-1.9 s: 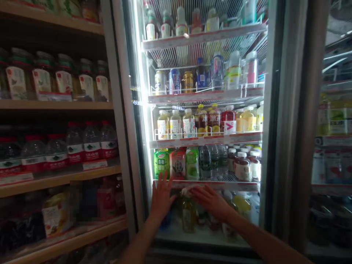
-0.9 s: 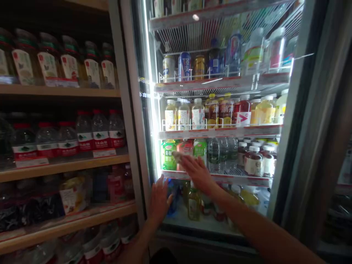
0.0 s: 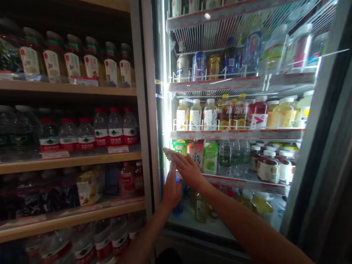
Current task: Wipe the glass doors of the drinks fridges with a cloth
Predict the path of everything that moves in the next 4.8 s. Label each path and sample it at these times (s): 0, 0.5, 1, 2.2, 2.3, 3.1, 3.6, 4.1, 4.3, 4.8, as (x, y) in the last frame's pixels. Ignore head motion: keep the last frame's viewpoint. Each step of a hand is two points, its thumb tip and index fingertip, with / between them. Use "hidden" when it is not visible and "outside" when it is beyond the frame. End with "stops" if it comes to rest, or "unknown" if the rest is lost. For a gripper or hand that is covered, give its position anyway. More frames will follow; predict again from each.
small whitish wiping cloth: (169, 153) (195, 151) (213, 156) (166, 126) (190, 120) (163, 118) (167, 116) (182, 115) (229, 133) (210, 119)
left hand: (177, 181)/(173, 167) (200, 160)/(190, 147) (208, 168)/(212, 155) (182, 134)/(172, 123) (198, 136)/(192, 123) (182, 126)/(171, 115) (187, 125)/(175, 114) (197, 128)/(187, 115) (222, 145)/(226, 129) (213, 135)/(209, 122)
right hand: (180, 171)/(172, 163) (230, 160)/(222, 150) (245, 155)/(249, 139) (243, 153)/(251, 139) (243, 153)/(251, 138) (245, 153)/(252, 138) (246, 153)/(254, 139) (249, 154)/(255, 140) (250, 155)/(254, 141) (250, 157)/(253, 143)

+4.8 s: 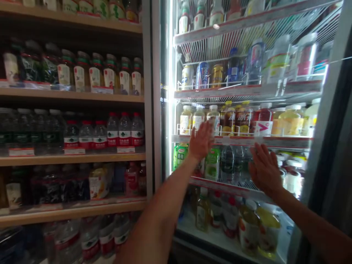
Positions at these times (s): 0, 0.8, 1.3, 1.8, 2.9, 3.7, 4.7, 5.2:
small whitish wiping cloth: (211, 124) (221, 140) (215, 134) (193, 134) (200, 137) hidden (293, 173) (305, 193)
left hand: (213, 140)/(210, 127) (214, 154)/(216, 139) (212, 150)/(212, 136) (194, 149)/(194, 137) (207, 150)/(199, 136) (197, 162)/(184, 147) (201, 173)/(193, 157) (199, 175)/(193, 159)
right hand: (250, 163)/(252, 149) (253, 155)/(254, 141) (256, 157)/(258, 142) (255, 156)/(259, 142) (231, 159)/(229, 144) unknown

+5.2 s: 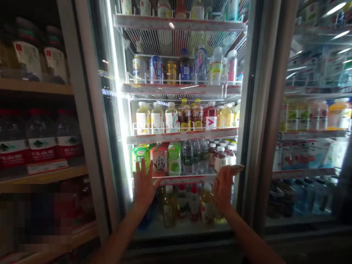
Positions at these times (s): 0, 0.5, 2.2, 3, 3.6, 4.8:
small whitish wiping cloth: (236, 169) (204, 156) hidden (238, 93) (168, 112) (172, 91)
left hand: (160, 176)/(152, 161) (160, 175)/(151, 160) (172, 159)/(161, 139) (160, 136)/(148, 118) (161, 139)/(150, 120) (176, 107)/(173, 92)
right hand: (218, 181)/(223, 170) (199, 172)/(197, 160) unknown

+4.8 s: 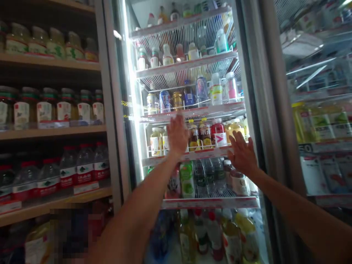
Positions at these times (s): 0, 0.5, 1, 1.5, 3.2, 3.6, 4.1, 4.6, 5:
small whitish wiping cloth: (177, 118) (165, 118) (166, 93) (147, 69) (131, 17) (153, 12) (144, 8) (139, 9) (151, 6)
left hand: (181, 131)/(178, 119) (173, 130)/(167, 118) (168, 108)/(165, 95) (153, 84)/(148, 73) (158, 30)/(150, 21) (163, 22)/(156, 17) (162, 21)/(155, 16) (152, 19)/(144, 13) (154, 20)/(152, 12)
right hand: (228, 150)/(230, 135) (228, 150)/(230, 136) (205, 105)/(203, 92) (199, 54)/(204, 48) (200, 27)/outside (208, 18)/outside (207, 18)/outside (201, 21)/outside (190, 10)/outside

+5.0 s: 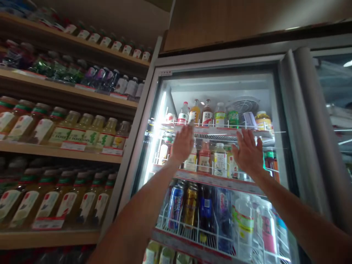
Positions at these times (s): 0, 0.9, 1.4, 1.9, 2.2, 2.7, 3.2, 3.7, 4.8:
small whitish wiping cloth: (190, 126) (201, 124) (185, 124) (163, 123) (192, 133) (206, 143) (206, 142) (207, 140) (224, 131)
left hand: (190, 140)/(190, 129) (199, 137)/(203, 125) (185, 138)/(186, 126) (176, 140)/(173, 129) (196, 147)/(193, 136) (213, 158)/(205, 145) (213, 157)/(206, 144) (212, 155)/(207, 141) (226, 151)/(227, 136)
right hand: (232, 145)/(237, 131) (231, 149)/(235, 136) (231, 149)/(237, 137) (229, 150)/(235, 137) (226, 151)/(232, 138) (236, 154)/(233, 142) (236, 154)/(233, 141) (236, 154)/(233, 141) (251, 160)/(257, 145)

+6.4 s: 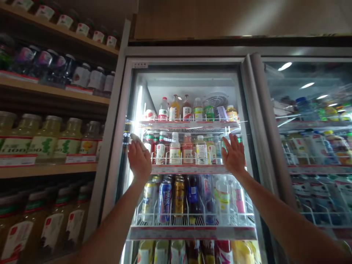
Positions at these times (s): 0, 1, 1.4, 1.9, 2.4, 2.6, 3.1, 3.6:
small whitish wiping cloth: (136, 139) (138, 139) (139, 138) (190, 142) (201, 127) (225, 120) (202, 124) (198, 146)
right hand: (222, 148)/(223, 137) (220, 148)/(224, 138) (220, 149)/(224, 139) (214, 152)/(212, 139) (199, 135)/(197, 124) (219, 135)/(219, 124) (198, 135)/(197, 123) (202, 158)/(198, 145)

